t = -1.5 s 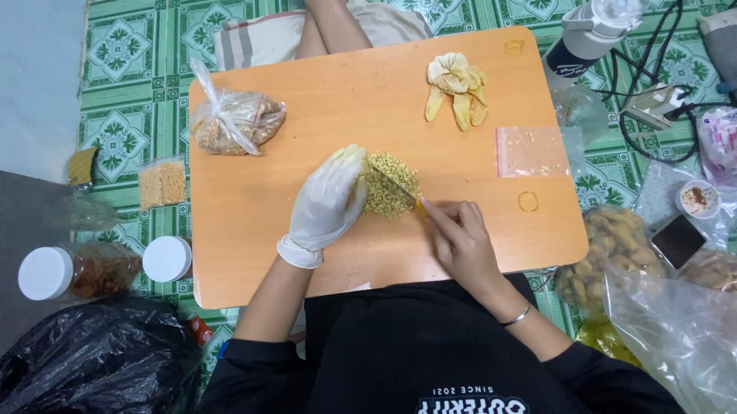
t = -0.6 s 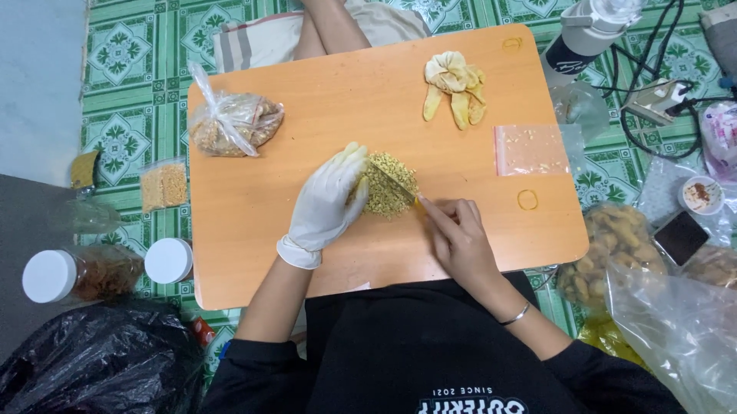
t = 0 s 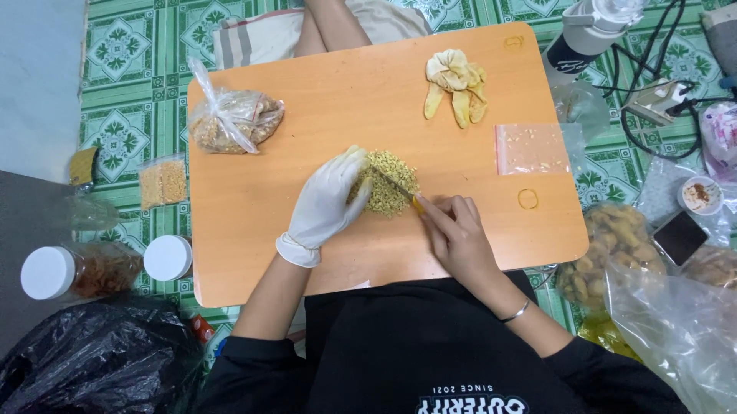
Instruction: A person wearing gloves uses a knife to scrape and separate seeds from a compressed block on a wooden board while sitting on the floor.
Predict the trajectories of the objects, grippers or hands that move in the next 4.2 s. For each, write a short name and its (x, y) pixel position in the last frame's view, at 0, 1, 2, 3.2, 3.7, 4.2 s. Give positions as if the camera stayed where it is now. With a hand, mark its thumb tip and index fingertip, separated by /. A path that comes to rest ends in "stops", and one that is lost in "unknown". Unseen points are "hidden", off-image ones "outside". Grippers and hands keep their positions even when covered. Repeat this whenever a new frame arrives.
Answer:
left hand: (370, 181)/(368, 162) (370, 177)/(372, 154) (363, 176)/(365, 160) (368, 171)/(365, 174) (370, 172)/(368, 171) (368, 173)/(361, 179)

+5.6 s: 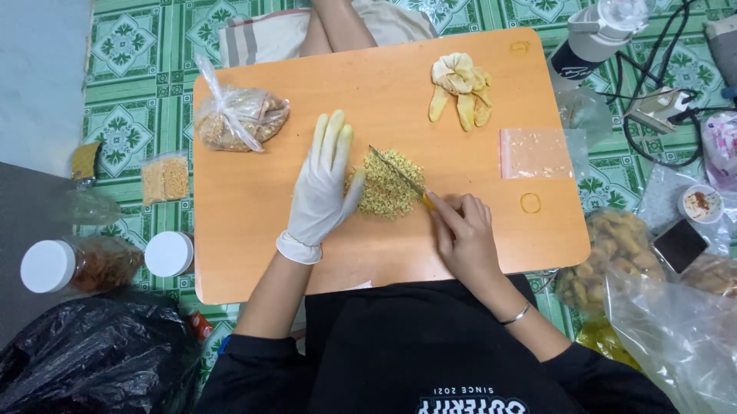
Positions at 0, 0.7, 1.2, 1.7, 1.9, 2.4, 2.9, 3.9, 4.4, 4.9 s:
small knife with yellow handle: (418, 191) (409, 199) (409, 198) (431, 182) (426, 185) (413, 194) (406, 198) (405, 207) (411, 201) (417, 195)
left hand: (358, 167)/(351, 126) (357, 168)/(361, 131) (352, 165)/(348, 129) (352, 166)/(353, 134) (351, 167)/(355, 135) (348, 167)/(359, 136) (347, 167)/(368, 155) (351, 169)/(351, 181) (352, 171)/(364, 169) (354, 170)/(373, 153)
right hand: (436, 211)/(424, 193) (434, 220)/(414, 203) (435, 219)/(414, 202) (446, 206)/(436, 182) (440, 207)/(431, 186) (431, 215)/(418, 198) (433, 220)/(412, 202) (423, 220)/(417, 210) (428, 215)/(421, 203) (434, 211)/(426, 198)

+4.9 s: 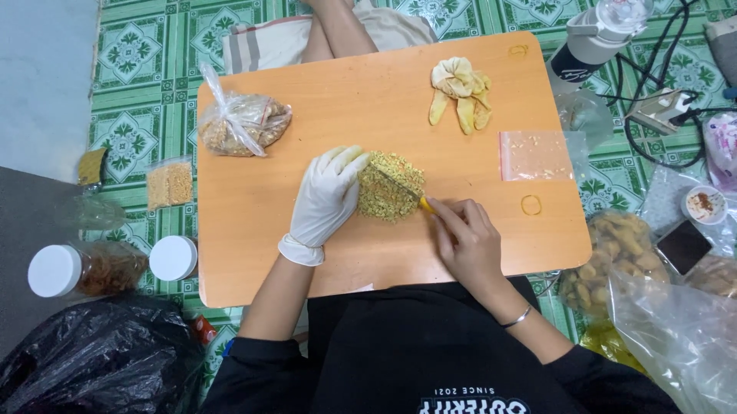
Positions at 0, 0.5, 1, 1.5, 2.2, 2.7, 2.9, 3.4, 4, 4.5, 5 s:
small knife with yellow handle: (417, 198) (412, 200) (416, 202) (414, 201) (425, 193) (432, 188) (431, 190) (421, 196) (412, 201) (408, 206) (405, 210)
left hand: (354, 173)/(373, 156) (357, 176)/(366, 172) (355, 172)/(373, 153) (359, 174)/(373, 160) (358, 172)/(375, 145) (377, 181)/(375, 142) (365, 182)/(371, 146) (345, 165)/(360, 139) (347, 159)/(348, 132) stops
right hand: (434, 213)/(426, 200) (435, 217)/(420, 204) (437, 222)/(426, 204) (435, 221)/(422, 204) (445, 214)/(435, 195) (451, 211)/(444, 190) (449, 211)/(442, 191) (441, 216)/(432, 198) (435, 219)/(422, 203) (426, 225)/(418, 203) (424, 230)/(412, 207)

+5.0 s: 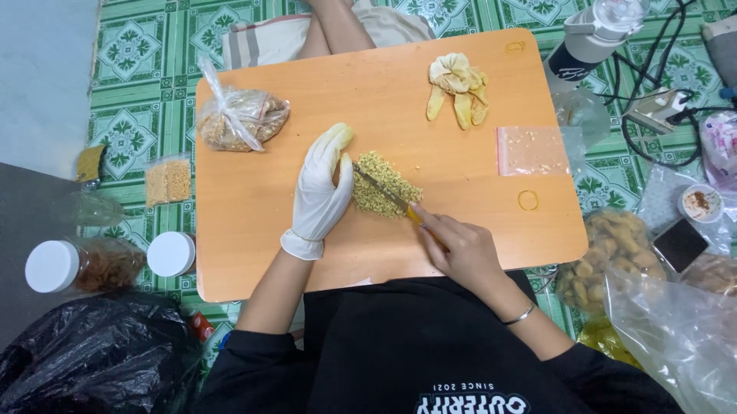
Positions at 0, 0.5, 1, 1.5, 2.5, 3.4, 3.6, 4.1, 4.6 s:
small knife with yellow handle: (405, 208) (404, 208) (402, 218) (399, 218) (396, 232) stops
right hand: (424, 228)/(412, 205) (426, 231)/(413, 207) (424, 239)/(414, 217) (424, 240)/(413, 219) (422, 249)/(407, 234) (426, 250)/(413, 237) stops

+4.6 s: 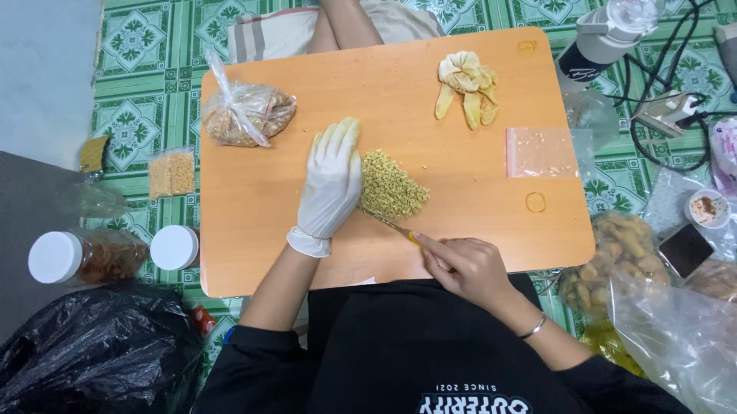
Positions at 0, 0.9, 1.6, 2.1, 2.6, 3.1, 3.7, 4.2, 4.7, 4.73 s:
small knife with yellow handle: (403, 232) (405, 230) (403, 230) (404, 231) (406, 231) (414, 220) (409, 222) (415, 215) stops
left hand: (356, 153)/(361, 122) (354, 152)/(356, 123) (357, 160)/(362, 125) (355, 160)/(364, 124) (357, 163)/(365, 126) (359, 156)/(353, 117) (368, 160)/(360, 119) (374, 161)/(358, 118) (379, 172)/(353, 129) (379, 172)/(353, 129)
right hand: (430, 249)/(418, 236) (433, 250)/(422, 236) (431, 249)/(419, 237) (432, 251)/(421, 237) (431, 251)/(419, 237) (437, 243)/(427, 228) (431, 243)/(419, 227) (437, 242)/(429, 225) (436, 238)/(429, 219) (437, 237)/(429, 218)

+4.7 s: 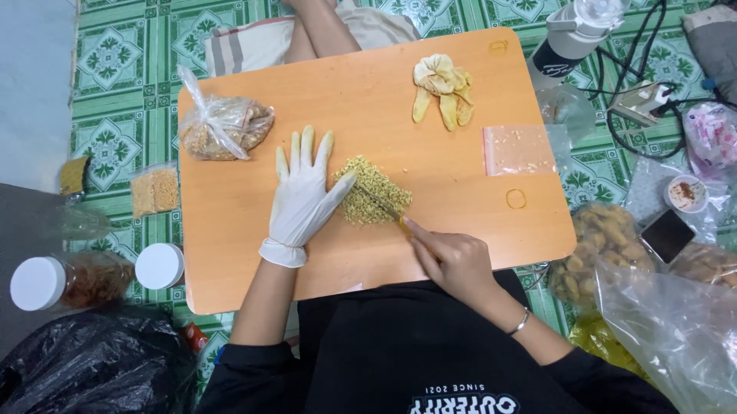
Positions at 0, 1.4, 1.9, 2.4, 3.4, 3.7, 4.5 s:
left hand: (357, 176)/(329, 135) (344, 167)/(340, 134) (343, 166)/(339, 135) (345, 167)/(340, 134) (344, 165)/(345, 138) stops
right hand: (416, 238)/(408, 219) (426, 244)/(418, 225) (428, 241)/(420, 218) (426, 238)/(417, 214) (424, 240)/(412, 218) (426, 239)/(421, 212) (425, 253)/(409, 230)

